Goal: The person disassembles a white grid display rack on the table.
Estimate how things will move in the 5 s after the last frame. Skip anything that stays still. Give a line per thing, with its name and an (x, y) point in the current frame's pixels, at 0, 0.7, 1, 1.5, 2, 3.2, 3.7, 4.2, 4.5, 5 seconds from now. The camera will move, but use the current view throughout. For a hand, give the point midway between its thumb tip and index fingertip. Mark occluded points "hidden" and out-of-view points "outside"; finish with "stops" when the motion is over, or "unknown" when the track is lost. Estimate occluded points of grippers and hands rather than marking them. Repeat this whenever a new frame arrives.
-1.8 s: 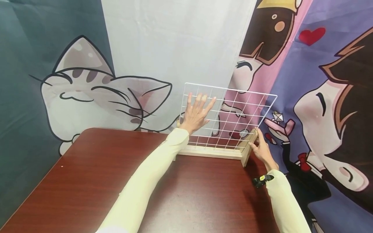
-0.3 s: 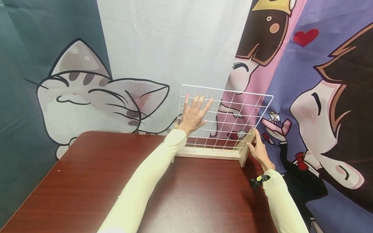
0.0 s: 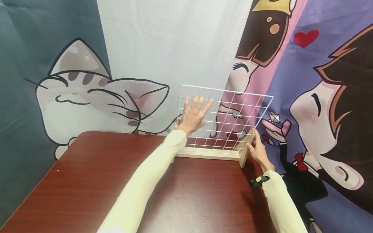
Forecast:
white wire grid panel: (216, 123) (216, 123) (216, 121) (218, 115) (219, 112) (221, 104) (221, 99) (228, 90) (228, 87) (225, 84)
left hand: (209, 111) (209, 111) (210, 108) (211, 102) (214, 99) (214, 88) (214, 82) (218, 71) (218, 68) (214, 65)

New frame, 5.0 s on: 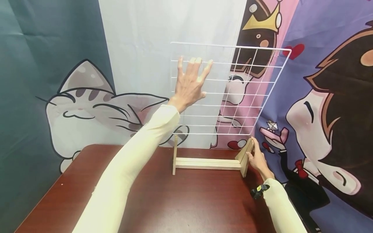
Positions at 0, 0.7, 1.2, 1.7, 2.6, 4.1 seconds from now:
white wire grid panel: (220, 94) (203, 94) (186, 102) (176, 110) (148, 129) (123, 161)
left hand: (208, 77) (190, 77) (174, 84) (162, 90) (135, 108) (115, 139)

